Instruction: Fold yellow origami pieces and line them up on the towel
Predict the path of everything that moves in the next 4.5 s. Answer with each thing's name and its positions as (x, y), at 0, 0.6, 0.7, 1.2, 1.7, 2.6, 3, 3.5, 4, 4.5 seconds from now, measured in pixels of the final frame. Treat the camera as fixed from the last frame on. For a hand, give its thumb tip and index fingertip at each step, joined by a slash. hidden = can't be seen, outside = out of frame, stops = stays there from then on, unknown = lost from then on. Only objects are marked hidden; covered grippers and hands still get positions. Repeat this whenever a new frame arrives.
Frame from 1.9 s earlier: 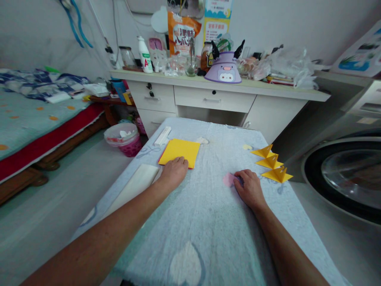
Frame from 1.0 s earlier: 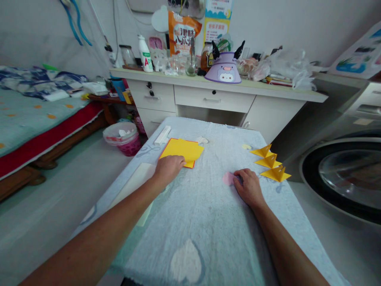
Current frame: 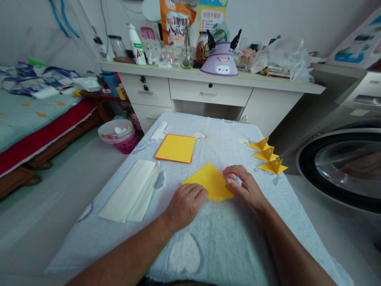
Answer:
yellow origami paper sheet: (210, 182) (203, 181) (203, 181) (206, 181) (208, 185) (209, 189) (210, 189) (210, 190) (210, 191) (207, 191)
left hand: (203, 197)/(204, 198) (199, 186)/(191, 173) (199, 186)/(191, 174) (199, 190)/(198, 175) (199, 185)/(196, 191) (199, 188)/(195, 195) stops
right hand: (228, 181)/(224, 176) (214, 187)/(213, 187) (214, 186)/(212, 181) (213, 186)/(213, 175) (218, 183)/(218, 186) (216, 185)/(216, 189) stops

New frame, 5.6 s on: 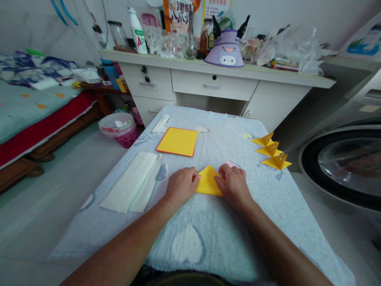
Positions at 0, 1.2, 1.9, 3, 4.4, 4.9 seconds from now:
left hand: (197, 177)/(195, 181) (191, 177)/(190, 175) (201, 216)/(203, 193) (194, 210)/(197, 196) (197, 213)/(200, 194) (185, 216)/(184, 194)
right hand: (217, 176)/(219, 174) (207, 188)/(204, 182) (209, 187)/(205, 180) (198, 186)/(203, 166) (239, 183)/(233, 177) (210, 191)/(205, 187)

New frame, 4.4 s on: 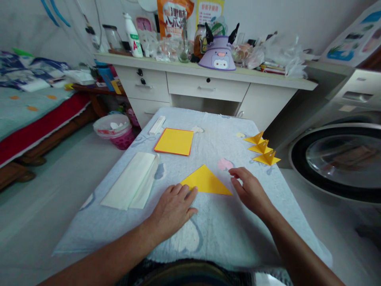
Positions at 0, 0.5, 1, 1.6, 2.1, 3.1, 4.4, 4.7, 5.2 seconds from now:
yellow origami paper sheet: (205, 182) (201, 180) (202, 179) (203, 181) (204, 171) (201, 176) stops
left hand: (195, 208)/(197, 191) (183, 211)/(181, 191) (194, 185)/(189, 175) (195, 171)/(197, 171) (189, 166)/(189, 163) (186, 175)/(192, 165) (194, 180)/(195, 181) (197, 189)/(200, 190) (193, 176)/(189, 179)
right hand: (233, 179)/(227, 174) (207, 188)/(202, 184) (206, 177)/(211, 165) (215, 174)/(212, 175) (221, 182)/(213, 180) (218, 185)/(213, 179) (212, 177)/(212, 180) (211, 185)/(208, 186) (210, 176)/(214, 182)

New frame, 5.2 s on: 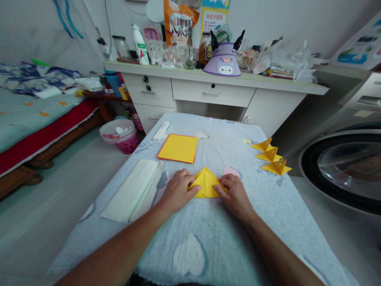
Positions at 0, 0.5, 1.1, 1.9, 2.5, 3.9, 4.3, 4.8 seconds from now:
yellow origami paper sheet: (206, 184) (206, 184) (207, 193) (204, 202) (204, 203) stops
left hand: (198, 186)/(193, 189) (198, 185)/(194, 184) (201, 190)/(201, 192) (206, 190)/(206, 191) (207, 190)/(204, 195) (207, 189)/(207, 191) stops
right hand: (216, 186)/(220, 193) (216, 184)/(218, 186) (213, 190)/(217, 196) (210, 196)/(212, 205) (209, 194)/(214, 205) (208, 194)/(214, 206) (208, 195)/(213, 206) (208, 194)/(211, 202)

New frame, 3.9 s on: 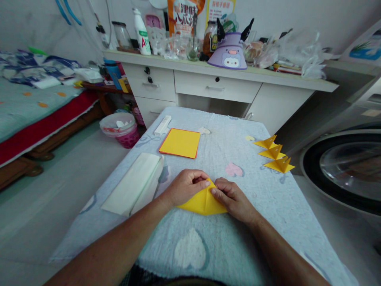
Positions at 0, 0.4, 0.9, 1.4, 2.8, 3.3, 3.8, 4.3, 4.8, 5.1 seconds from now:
yellow origami paper sheet: (205, 200) (205, 201) (204, 201) (207, 198) (205, 189) (207, 185) (203, 184) (203, 182) stops
left hand: (209, 184)/(210, 187) (208, 183)/(208, 188) (208, 183)/(208, 188) (208, 187)/(203, 190) (202, 176)/(201, 182) (200, 174)/(199, 178) (200, 175)/(200, 178) (200, 175)/(201, 174) (201, 184)/(202, 186) (201, 206)/(204, 196)
right hand: (211, 190)/(216, 202) (210, 191)/(215, 202) (210, 190)/(213, 198) (213, 187)/(216, 195) (213, 187)/(217, 193) (219, 183)/(218, 182) (210, 192)/(204, 192) (209, 195)/(203, 190) stops

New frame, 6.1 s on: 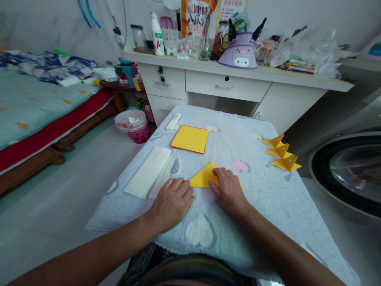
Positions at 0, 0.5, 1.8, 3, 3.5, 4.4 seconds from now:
yellow origami paper sheet: (208, 176) (207, 177) (208, 177) (213, 175) (218, 174) (226, 172)
left hand: (193, 196)/(190, 195) (200, 213)/(204, 195) (187, 188)/(186, 185) (186, 185)/(188, 189) (190, 179)/(193, 184) (202, 174)/(201, 172)
right hand: (211, 181)/(212, 175) (207, 183)/(212, 170) (205, 186)/(212, 174) (221, 173)/(226, 161) (228, 174)/(228, 160) (235, 171)/(233, 170)

